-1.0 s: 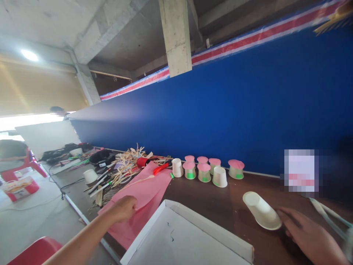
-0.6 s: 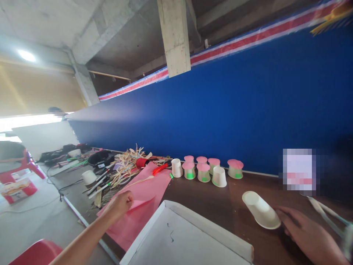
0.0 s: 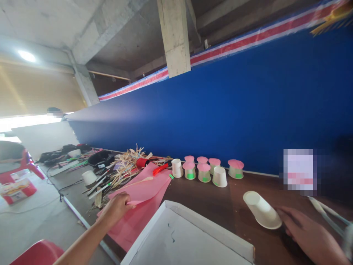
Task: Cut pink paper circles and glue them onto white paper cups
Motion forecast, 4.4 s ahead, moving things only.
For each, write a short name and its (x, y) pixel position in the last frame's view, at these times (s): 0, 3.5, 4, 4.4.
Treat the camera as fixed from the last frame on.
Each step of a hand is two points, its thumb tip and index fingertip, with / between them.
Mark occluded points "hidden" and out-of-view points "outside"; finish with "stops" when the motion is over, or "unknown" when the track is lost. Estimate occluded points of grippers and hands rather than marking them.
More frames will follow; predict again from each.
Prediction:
white paper cup: (262, 211) (313, 203) (294, 207) (280, 211)
pink paper sheet: (140, 188) (286, 241) stops
left hand: (132, 202)/(127, 208) (181, 195)/(186, 185) (273, 218)/(261, 193) (288, 230)/(267, 196)
right hand: (279, 211)/(275, 211) (331, 210)/(329, 207) (310, 206)/(306, 202) (290, 204)/(280, 202)

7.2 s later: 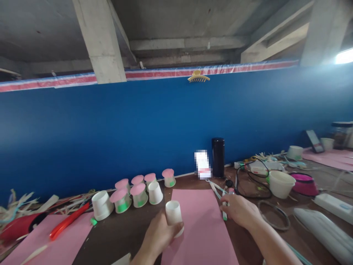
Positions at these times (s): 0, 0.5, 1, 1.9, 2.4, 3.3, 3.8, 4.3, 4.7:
white paper cup: (174, 216) (175, 216) (176, 216) (175, 216) (175, 216) (170, 207) (176, 211) (163, 206) (152, 209)
white pen with green end: (224, 208) (223, 202) (223, 203) (220, 211) (219, 210) (222, 207) (219, 204) (203, 188) (203, 187)
right hand: (225, 206)/(222, 205) (223, 211)/(221, 214) (227, 215)/(221, 217) (224, 215)/(218, 219) (224, 215)/(218, 219) (225, 209)/(218, 211) (225, 206)/(218, 208) (208, 191)/(208, 187) (207, 189)/(208, 186)

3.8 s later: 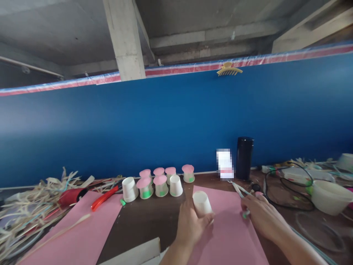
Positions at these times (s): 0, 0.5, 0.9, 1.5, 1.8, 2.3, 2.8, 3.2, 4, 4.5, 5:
white paper cup: (202, 205) (187, 199) (177, 200) (179, 201) (179, 201) (179, 201) (179, 201) (179, 201) (192, 202) (192, 204) (204, 223)
pink paper sheet: (223, 228) (223, 228) (223, 228) (225, 224) (226, 222) (224, 223) (224, 223) (224, 223) (226, 220) (223, 215) (225, 217)
white pen with green end: (247, 208) (229, 188) (231, 187) (243, 182) (240, 186) (225, 197) (222, 205) (234, 201) (226, 208) (214, 222) (221, 214)
left hand: (212, 214)/(201, 202) (192, 207)/(183, 201) (181, 193)/(164, 183) (226, 264)/(216, 218) (228, 248)/(215, 211) (210, 209)/(212, 203) (214, 214)/(215, 207) (196, 208)/(199, 212) (194, 205)/(187, 190) (197, 208)/(189, 192) (210, 238)/(205, 211)
right hand: (254, 210)/(245, 211) (236, 191)/(235, 188) (236, 189)/(236, 187) (248, 183)/(246, 183) (244, 184)/(243, 185) (227, 193)/(226, 193) (214, 206)/(209, 206) (223, 199)/(218, 196) (219, 205)/(214, 201) (214, 221)/(205, 208) (224, 218)/(213, 203)

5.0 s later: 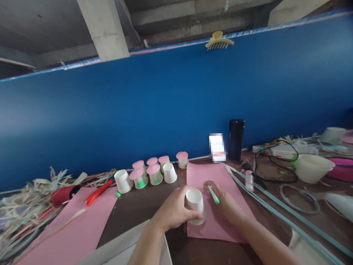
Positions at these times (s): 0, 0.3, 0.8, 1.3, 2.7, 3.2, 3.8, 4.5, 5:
white paper cup: (195, 205) (198, 209) (200, 211) (202, 213) (203, 217) stops
white pen with green end: (213, 194) (220, 186) (224, 182) (228, 179) (229, 223) (226, 225) (224, 224) (228, 218) (229, 213)
left hand: (201, 218)/(196, 194) (205, 223)/(198, 197) (205, 227)/(199, 200) (207, 231)/(199, 205) (206, 230)/(201, 208) stops
right hand: (216, 198)/(205, 185) (215, 185)/(211, 177) (217, 179)/(213, 174) (216, 178)/(212, 174) (230, 237)/(219, 241) (225, 239)/(216, 243) (226, 237)/(216, 240) (227, 230)/(219, 232) (228, 225)/(221, 227)

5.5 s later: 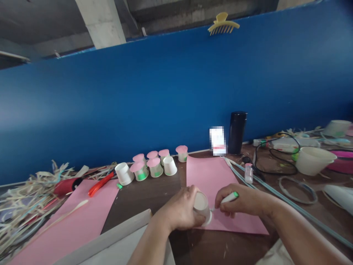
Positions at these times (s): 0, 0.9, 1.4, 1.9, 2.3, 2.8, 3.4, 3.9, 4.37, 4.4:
white pen with green end: (227, 199) (221, 193) (218, 190) (216, 189) (215, 187) (212, 185) (210, 183) (208, 182) stops
right hand: (223, 208)/(218, 210) (214, 199)/(214, 202) (211, 195)/(212, 200) (209, 193)/(209, 199) (207, 192)/(209, 199) (204, 189)/(211, 200) (201, 189)/(210, 199) (199, 188)/(209, 198) stops

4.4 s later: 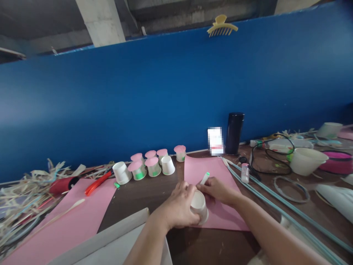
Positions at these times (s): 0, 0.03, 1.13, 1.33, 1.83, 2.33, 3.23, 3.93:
white pen with green end: (204, 180) (204, 180) (201, 180) (200, 180) (200, 180) (214, 169) stops
right hand: (194, 185)/(205, 195) (195, 185)/(205, 195) (195, 186)/(195, 189) (194, 188)/(199, 193) (192, 188)/(203, 194) (207, 168)/(208, 172) (211, 167)/(211, 174) (211, 168)/(210, 175)

